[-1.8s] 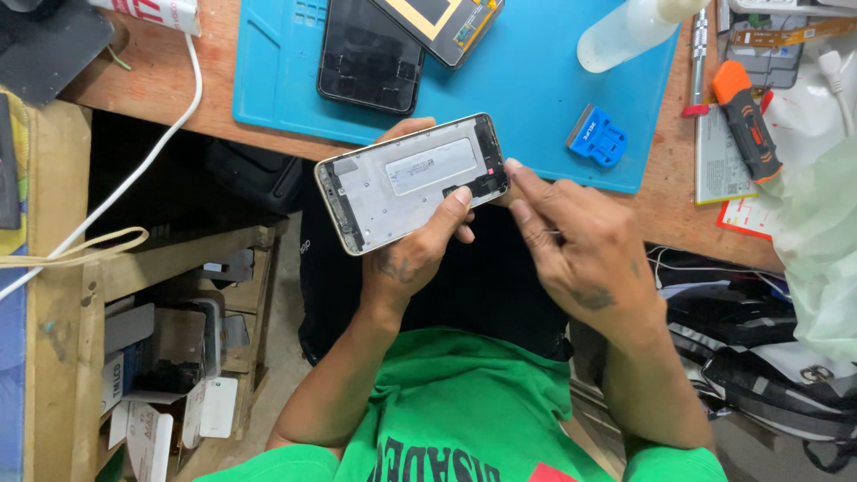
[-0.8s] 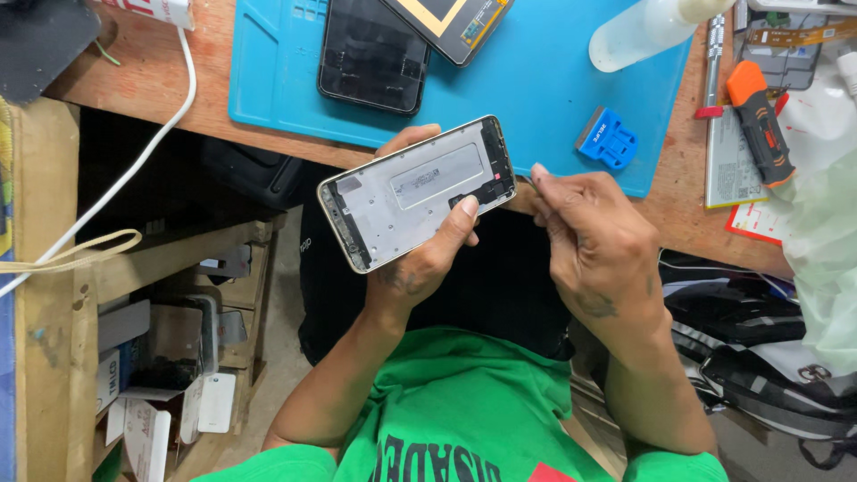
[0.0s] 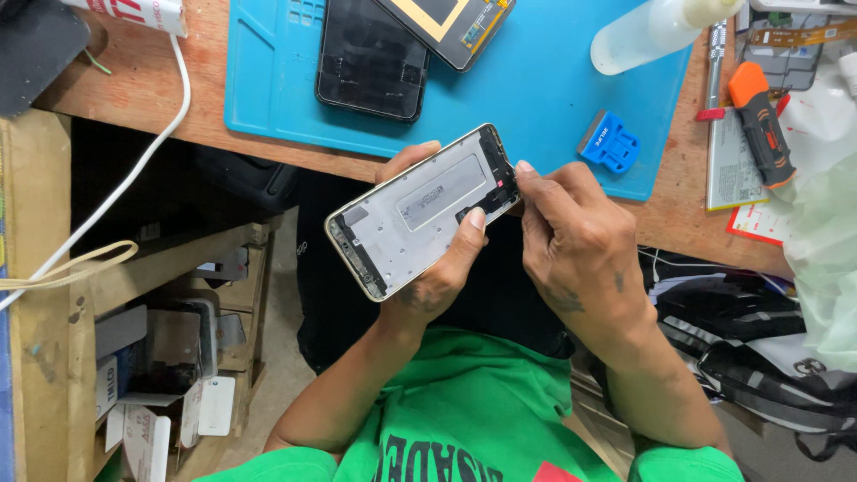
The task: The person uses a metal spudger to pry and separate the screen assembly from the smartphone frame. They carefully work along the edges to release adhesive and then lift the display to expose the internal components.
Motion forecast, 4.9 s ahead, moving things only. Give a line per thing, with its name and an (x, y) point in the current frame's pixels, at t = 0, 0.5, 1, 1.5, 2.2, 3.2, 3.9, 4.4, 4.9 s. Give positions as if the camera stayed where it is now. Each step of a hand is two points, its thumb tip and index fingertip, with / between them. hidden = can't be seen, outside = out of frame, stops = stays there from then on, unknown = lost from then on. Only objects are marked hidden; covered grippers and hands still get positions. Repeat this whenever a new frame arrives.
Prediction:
silver smartphone frame: (423, 212) (421, 213) (422, 211) (422, 212) (424, 215) (428, 225) stops
thin metal spudger: hidden hidden hidden hidden (561, 226) (543, 204) hidden hidden hidden
left hand: (478, 215)/(434, 147) (479, 216)/(434, 144) (479, 215)/(434, 152) (481, 218)/(435, 146) (476, 216)/(427, 151) (482, 223)/(427, 171) stops
right hand: (528, 200)/(518, 165) (525, 192)/(511, 161) (522, 183)/(509, 149) (515, 163)/(503, 137) (530, 200)/(524, 178) (510, 178)/(502, 152) (524, 200)/(522, 175) (523, 190)/(517, 167) (523, 186)/(512, 165)

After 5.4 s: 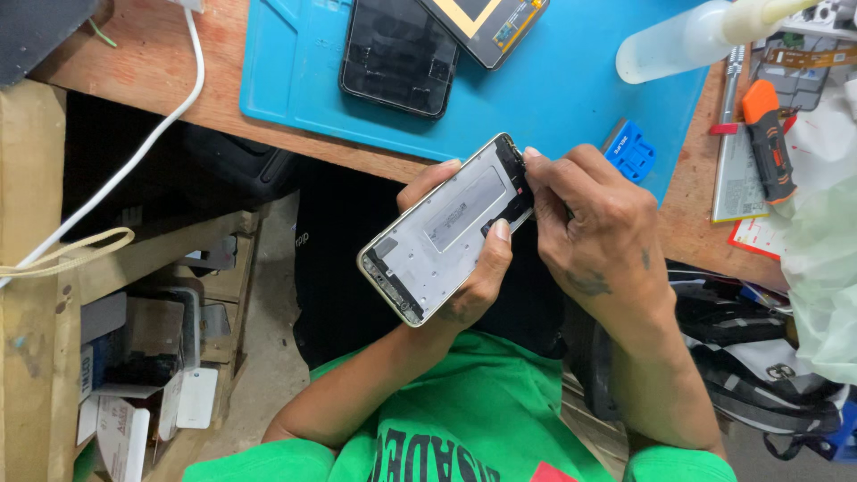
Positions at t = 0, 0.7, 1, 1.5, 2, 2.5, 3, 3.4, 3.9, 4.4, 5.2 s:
silver smartphone frame: (446, 229) (444, 226) (444, 222) (446, 293) (452, 302) (430, 243) (428, 222) stops
thin metal spudger: hidden hidden (577, 147) (551, 192) (547, 218) (556, 234) (564, 250) (562, 246) hidden hidden hidden
left hand: (496, 229)/(450, 168) (495, 224)/(447, 162) (493, 227)/(449, 165) (499, 288)/(460, 226) (505, 297)/(477, 229) (483, 247)/(443, 177) (474, 232)/(439, 166) stops
right hand: (534, 175)/(530, 162) (527, 158)/(526, 147) (539, 165)/(556, 144) (527, 200)/(529, 197) (525, 208)/(550, 217) (522, 299)/(537, 253) (533, 223)/(529, 185) (532, 223)/(526, 180) (527, 210)/(523, 171) stops

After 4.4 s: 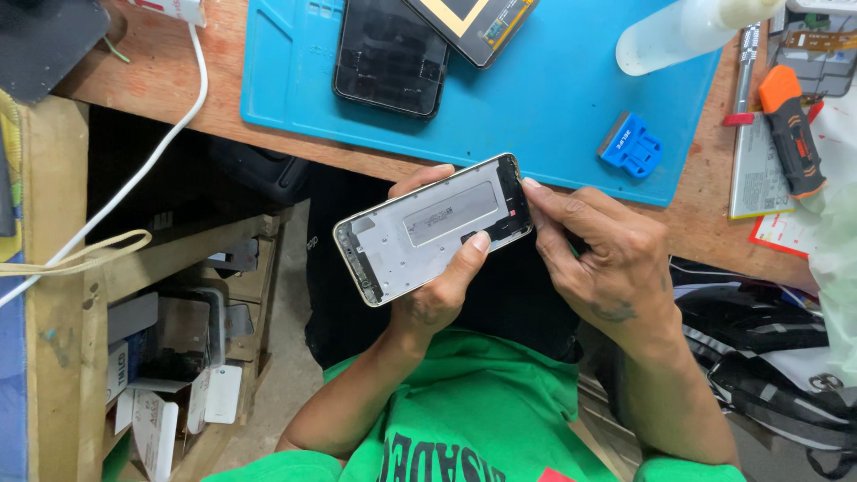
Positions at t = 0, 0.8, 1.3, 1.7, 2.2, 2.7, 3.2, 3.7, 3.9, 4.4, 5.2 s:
silver smartphone frame: (433, 229) (434, 232) (433, 234) (436, 231) (448, 242) (450, 243) (448, 240) (443, 239) (444, 237) (438, 235) (442, 242)
left hand: (482, 237)/(447, 174) (483, 239)/(447, 175) (485, 240)/(446, 177) (486, 235)/(446, 175) (499, 240)/(452, 181) (500, 239)/(454, 182) (499, 238)/(454, 179) stops
right hand: (537, 216)/(529, 179) (534, 213)/(528, 177) (530, 207)/(523, 173) (538, 205)/(536, 175) (539, 214)/(537, 181) (538, 205)/(532, 175) (537, 200)/(533, 174) (536, 197)/(534, 177) (534, 191)/(531, 171) (534, 191)/(523, 163) (535, 199)/(536, 167)

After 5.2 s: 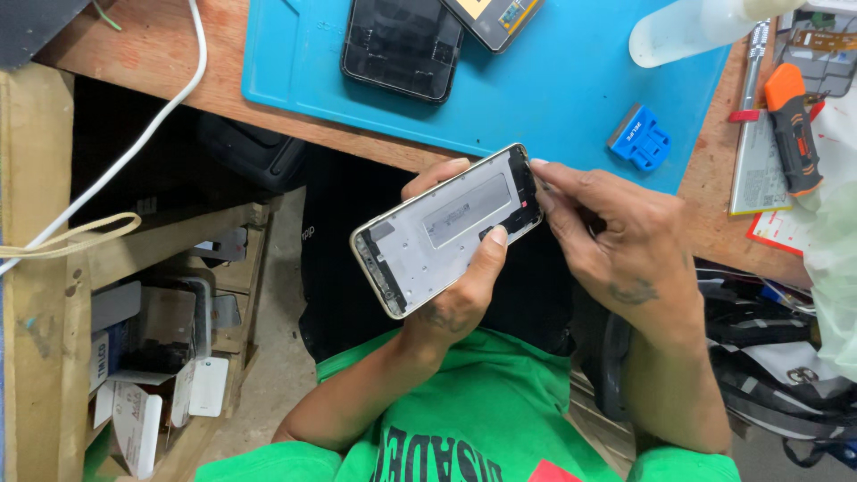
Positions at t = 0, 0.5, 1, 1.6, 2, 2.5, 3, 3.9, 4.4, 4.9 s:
right hand: (541, 189)/(544, 156) (540, 188)/(536, 155) (538, 183)/(535, 151) (536, 180)/(532, 150) (540, 184)/(531, 150) (546, 169)/(548, 149) (545, 189)/(541, 157) (534, 181)/(530, 152) (539, 181)/(535, 152) (546, 185)/(540, 161)

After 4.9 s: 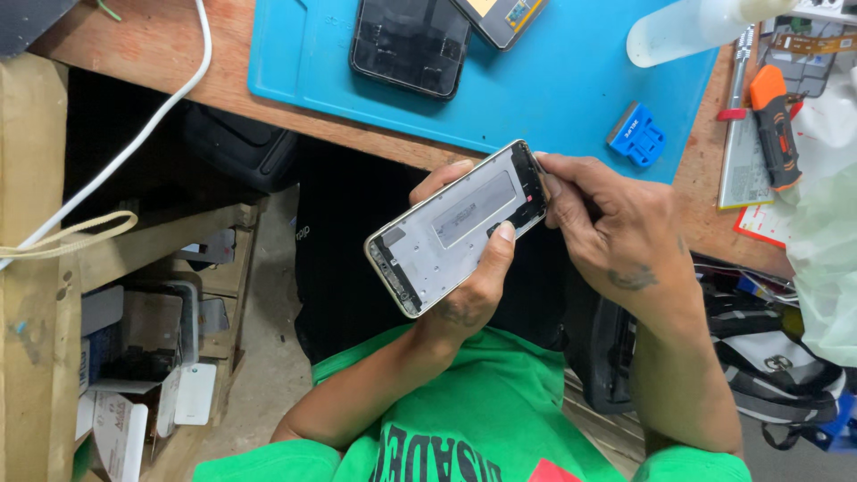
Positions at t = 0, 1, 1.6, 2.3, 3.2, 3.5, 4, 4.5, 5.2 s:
silver smartphone frame: (455, 228) (456, 224) (453, 221) (448, 216) (446, 252) (467, 284) (499, 301) (474, 295) (431, 277)
thin metal spudger: hidden hidden hidden hidden (586, 184) (590, 209) hidden hidden hidden
left hand: (505, 227)/(463, 174) (507, 227)/(465, 163) (501, 223)/(460, 167) (496, 223)/(461, 162) (498, 263)/(461, 199) (511, 271)/(482, 214) (525, 289)/(525, 228) (519, 294)/(505, 228) (486, 270)/(457, 202)
right hand: (547, 178)/(541, 154) (543, 167)/(539, 148) (541, 174)/(547, 158) (562, 169)/(538, 150) (545, 188)/(546, 172) (543, 196)/(547, 186) (542, 203)/(565, 206) (575, 224)/(582, 233) (597, 228)/(561, 226)

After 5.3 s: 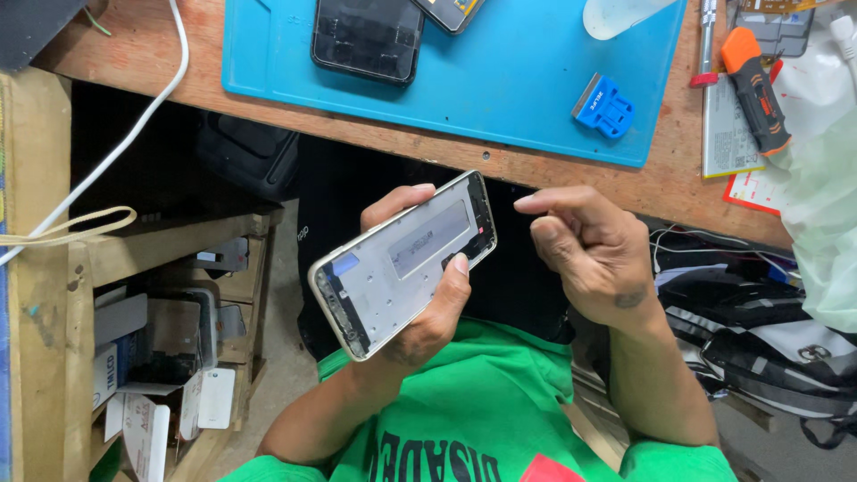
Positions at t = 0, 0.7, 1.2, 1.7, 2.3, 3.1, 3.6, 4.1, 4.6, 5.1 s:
silver smartphone frame: (403, 264) (408, 225) (466, 141) (489, 106) (524, 89) (521, 73) stops
thin metal spudger: hidden (547, 281) (580, 277) (613, 272) (634, 257) (591, 258) (586, 259) (574, 250) (584, 254) (578, 249)
left hand: (459, 262)/(423, 194) (443, 238)/(461, 193) (502, 196)/(483, 165) (519, 179)/(489, 116) (528, 147)/(477, 30) (529, 142)/(540, 63) (533, 142)/(539, 60) (532, 144)/(537, 64) (535, 139)/(539, 53) (532, 138)/(537, 52)
right hand: (549, 224)/(533, 212) (527, 251)/(517, 239) (557, 227)/(559, 197) (608, 249)/(619, 231) (635, 233)/(603, 200) (566, 216)/(578, 223) (561, 217)/(578, 223) (556, 203)/(570, 210) (562, 209)/(575, 221) (560, 209)/(571, 218)

